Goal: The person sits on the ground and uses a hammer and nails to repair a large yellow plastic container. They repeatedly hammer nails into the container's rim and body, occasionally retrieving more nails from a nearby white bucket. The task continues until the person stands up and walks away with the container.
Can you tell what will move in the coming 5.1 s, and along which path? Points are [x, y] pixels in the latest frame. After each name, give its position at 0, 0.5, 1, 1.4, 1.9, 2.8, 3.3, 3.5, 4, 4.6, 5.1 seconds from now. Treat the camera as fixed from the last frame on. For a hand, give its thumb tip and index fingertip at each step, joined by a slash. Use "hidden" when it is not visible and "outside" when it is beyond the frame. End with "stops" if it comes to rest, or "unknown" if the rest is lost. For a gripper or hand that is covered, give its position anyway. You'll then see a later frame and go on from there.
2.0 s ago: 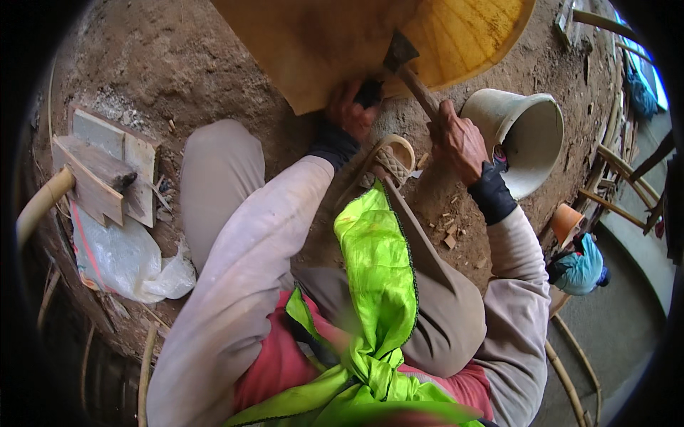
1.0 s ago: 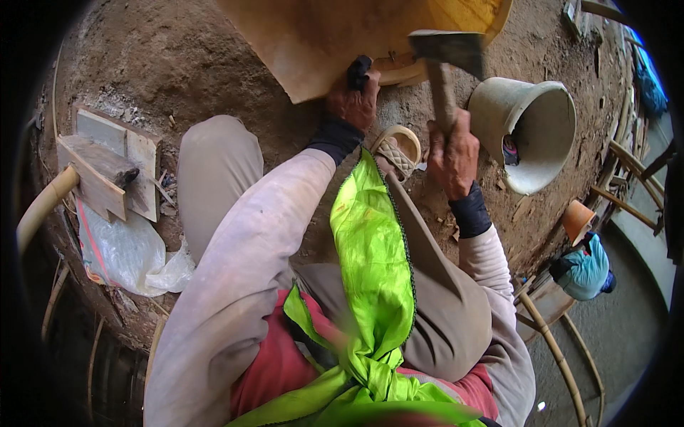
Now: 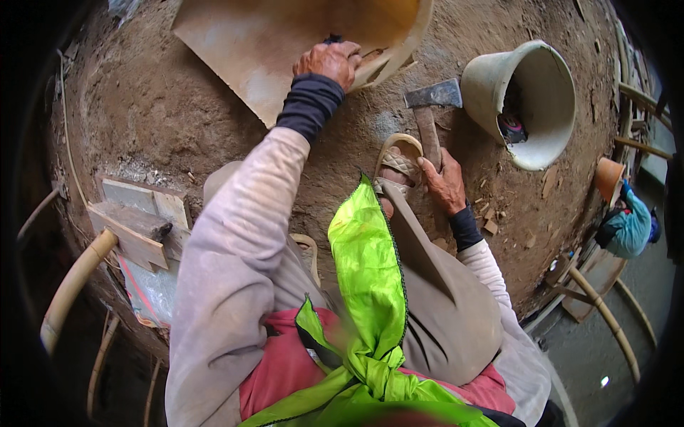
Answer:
large yellow plastic container: [305, 37] [290, 33] [298, 48] [279, 12] outside outside outside outside outside outside outside
wooden-handled hatchet hammer: [427, 126] [425, 127] [440, 135] [440, 135] [440, 135] [470, 49] [647, 128] outside [612, 65] hidden [438, 101]
left hand: [351, 56]/[350, 44] [353, 51]/[347, 46] [343, 36]/[339, 35] outside unknown
right hand: [419, 160]/[426, 154] [420, 152]/[435, 144] [377, 103]/[384, 81] [333, 64]/outside [373, 66]/[374, 21] [423, 80]/[437, 45] [488, 56]/[507, 32] [432, 27]/outside [424, 35]/outside [391, 21]/outside [426, 116]/[438, 96]

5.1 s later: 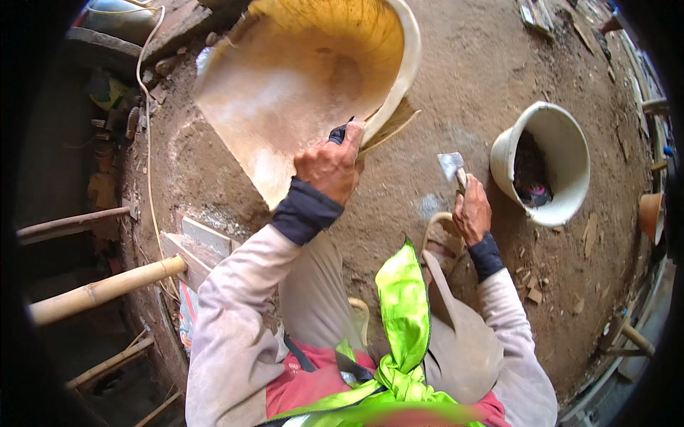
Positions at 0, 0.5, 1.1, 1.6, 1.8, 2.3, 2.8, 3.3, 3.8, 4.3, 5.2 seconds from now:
large yellow plastic container: [310, 85] [329, 133] [337, 136] [337, 140] [343, 142] [341, 150] [341, 146] [345, 155] [352, 155] [348, 148] [340, 137]
wooden-handled hatchet hammer: [460, 179] [427, 188] [360, 207] [360, 207] [360, 207] [360, 207] [446, 213] [331, 156] [352, 141] [394, 187] [513, 185]
left hand: [347, 156]/[349, 128] [370, 196]/[349, 160] [369, 184]/[361, 164] [372, 181]/[362, 165] [373, 181]/[364, 164] [365, 184]/[359, 165] [360, 189]/[354, 171] [368, 193]/[359, 175] [370, 192]/[364, 176] [370, 195]/[363, 180] [367, 188]/[382, 195]
right hand: [461, 195]/[469, 176] [397, 158]/[390, 150] [365, 170]/[380, 164] [369, 166]/[381, 159] [371, 166]/[382, 157] [453, 185]/[459, 172] [475, 234]/[482, 215] [405, 147]/[415, 137] [417, 164]/[420, 155] [438, 205]/[445, 192] [535, 176]/[539, 156]

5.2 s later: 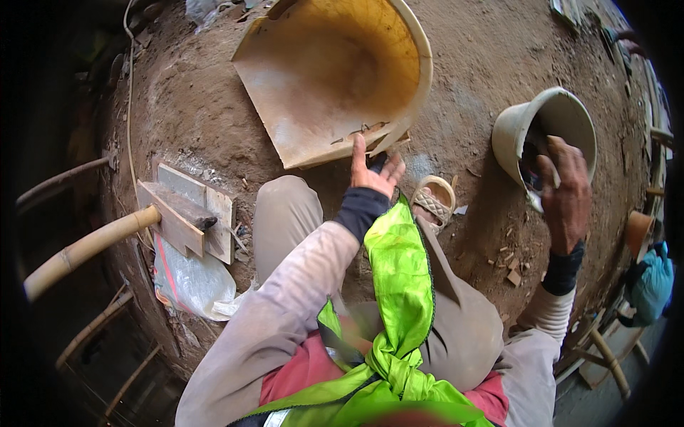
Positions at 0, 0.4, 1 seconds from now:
large yellow plastic container: [333, 80] [329, 80] [355, 128]
wooden-handled hatchet hammer: [519, 163] [556, 173] [556, 173]
left hand: [357, 138]/[372, 147] [336, 149]/[340, 150] [217, 204]/[228, 193]
right hand: [544, 160]/[552, 140] [434, 31]/[450, 3] [472, 74]/[460, 93]

